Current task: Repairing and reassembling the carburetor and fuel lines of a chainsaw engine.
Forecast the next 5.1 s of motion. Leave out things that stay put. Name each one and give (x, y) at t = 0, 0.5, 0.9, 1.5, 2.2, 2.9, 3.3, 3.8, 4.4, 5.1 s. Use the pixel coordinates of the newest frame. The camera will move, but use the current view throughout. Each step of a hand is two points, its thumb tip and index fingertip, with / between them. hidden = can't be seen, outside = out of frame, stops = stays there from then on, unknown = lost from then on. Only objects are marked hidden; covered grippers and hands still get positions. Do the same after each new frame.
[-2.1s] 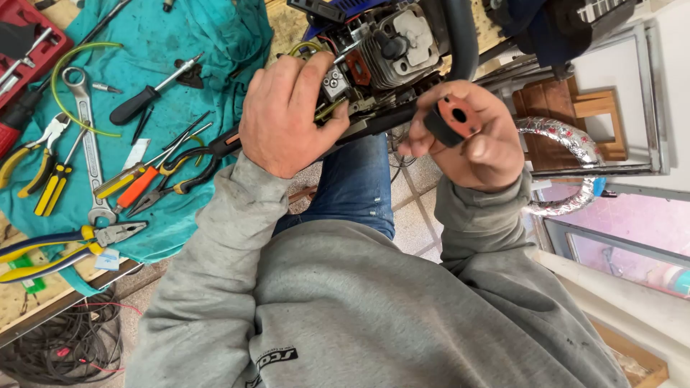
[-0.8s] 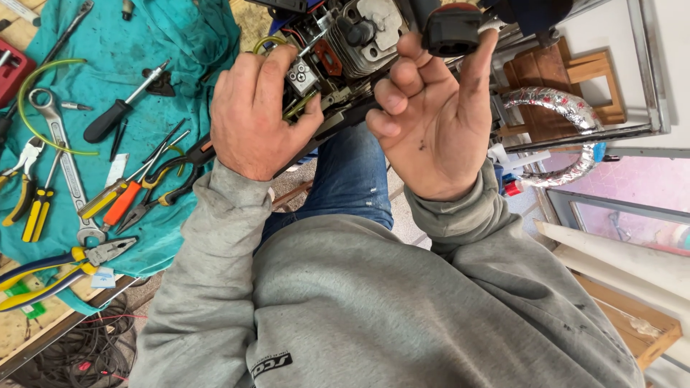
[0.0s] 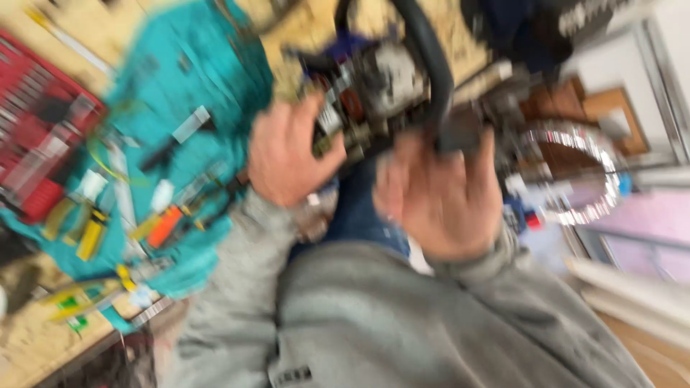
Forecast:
black intake spacer with red gasket: (459, 129) (456, 340) (457, 337) hidden hidden (398, 190) (391, 182) (386, 178) (382, 178) (378, 181)
silver carburetor: (329, 119) (322, 105) (320, 108) (320, 110) (320, 115) (317, 124) stops
blue chainsaw body with black handle: (367, 92) (364, 74) (360, 77) (358, 81) (355, 85) (352, 97) (349, 99) (358, 100) stops
right hand: (493, 133)/(410, 165) (516, 338)/(409, 371) (502, 334)/(411, 369) (479, 325)/(401, 364) (448, 332)/(396, 360) (425, 185)/(375, 210) (416, 173)/(372, 200) (412, 172)/(363, 191) (409, 170)/(361, 194) (404, 176)/(368, 180)

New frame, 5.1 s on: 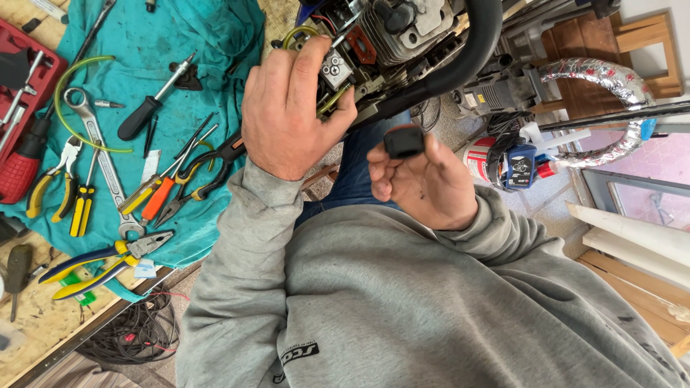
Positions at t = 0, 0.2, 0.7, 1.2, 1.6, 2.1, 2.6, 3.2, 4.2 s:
black intake spacer with red gasket: (404, 141) (408, 147) (421, 140) (412, 117) (410, 114) (401, 115) (387, 83) (381, 76) (385, 72)
blue chainsaw body with black handle: (385, 36) (385, 35) (387, 34) (384, 35) (383, 42) (381, 45) (377, 47) (374, 45) (364, 45)
left hand: (342, 93)/(322, 39) (343, 94)/(323, 40) (348, 93)/(325, 45) (344, 92)/(323, 37) (344, 94)/(321, 45) (343, 97)/(319, 48) (344, 96)/(316, 48) (345, 95)/(316, 47) (340, 99)/(308, 52)
right hand: (437, 136)/(391, 140) (439, 156)/(385, 148) (417, 155)/(423, 109) (425, 129)/(421, 88) (425, 127)/(417, 88) (418, 124)/(408, 89) (420, 94)/(395, 54) (412, 87)/(390, 44) (430, 76)/(407, 47)

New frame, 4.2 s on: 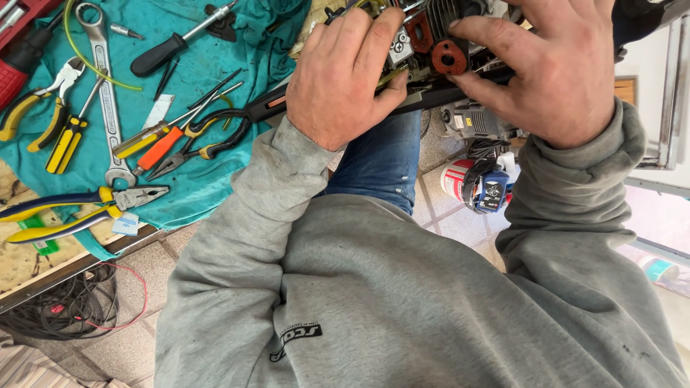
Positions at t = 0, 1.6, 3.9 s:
blue chainsaw body with black handle: (442, 26) (447, 31) (422, 43)
left hand: (394, 76)/(390, 15) (403, 74)/(407, 18) (389, 81)/(389, 22)

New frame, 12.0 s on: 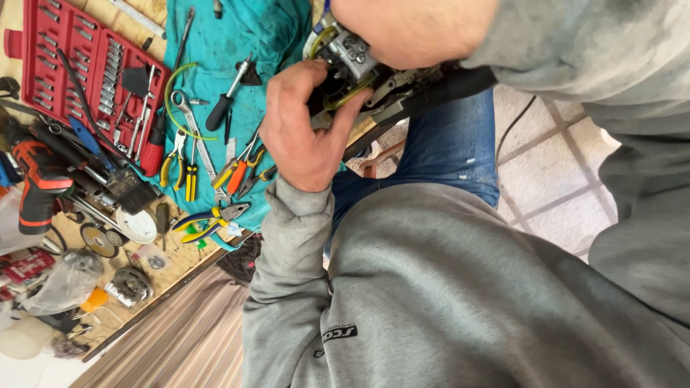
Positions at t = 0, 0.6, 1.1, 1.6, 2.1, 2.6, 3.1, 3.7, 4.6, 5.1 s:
silver carburetor: (350, 56) (346, 59) (356, 68) (350, 60) (351, 60) (349, 63) (363, 49) (373, 63) (382, 63) (379, 61)
blue chainsaw body with black handle: (388, 59) (400, 43) (402, 60) (406, 49) (405, 57) (409, 51) (409, 52) (401, 67) (418, 70) (431, 51)
left hand: (364, 92)/(317, 69) (360, 95)/(315, 79) (364, 96)/(324, 82) (362, 94)/(320, 78) (358, 88)/(324, 77) (353, 92)/(313, 72) (338, 103)/(325, 76) (355, 92)/(354, 76) (369, 93)/(372, 78) (357, 97)/(346, 74)

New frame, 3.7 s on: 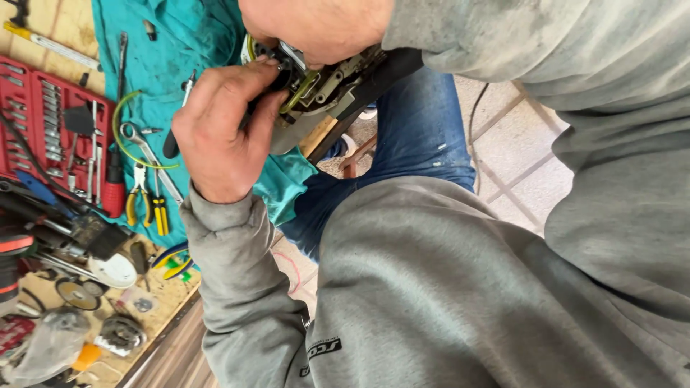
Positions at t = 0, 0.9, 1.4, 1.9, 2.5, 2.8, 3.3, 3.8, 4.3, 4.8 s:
silver carburetor: (289, 57) (299, 55) (289, 54) (254, 47) (268, 57) (309, 4) (249, 75) (220, 81) stops
blue chainsaw body with black handle: (329, 54) (346, 53) (350, 31) (344, 1) outside stops
black-handled socket driver: (181, 116) (181, 116) (181, 116) (181, 116) (181, 116) (181, 116) (181, 116) (225, 173) (246, 158) (234, 166)
left hand: (277, 90)/(267, 75) (291, 88)/(283, 72) (278, 95)/(253, 75) (253, 99)/(220, 81) (162, 229)/(141, 223) (164, 244)/(141, 238) (165, 181)/(153, 186) (158, 218)/(135, 212) (203, 200)/(162, 189) (195, 203)/(139, 188)
right hand: (291, 50)/(291, 35) (306, 61)/(284, 45) (305, 69)/(280, 47) (280, 74)/(265, 30) (295, 78)/(254, 43) (342, 23)/outside (274, 90)/(236, 48) (246, 100)/(203, 63) stops

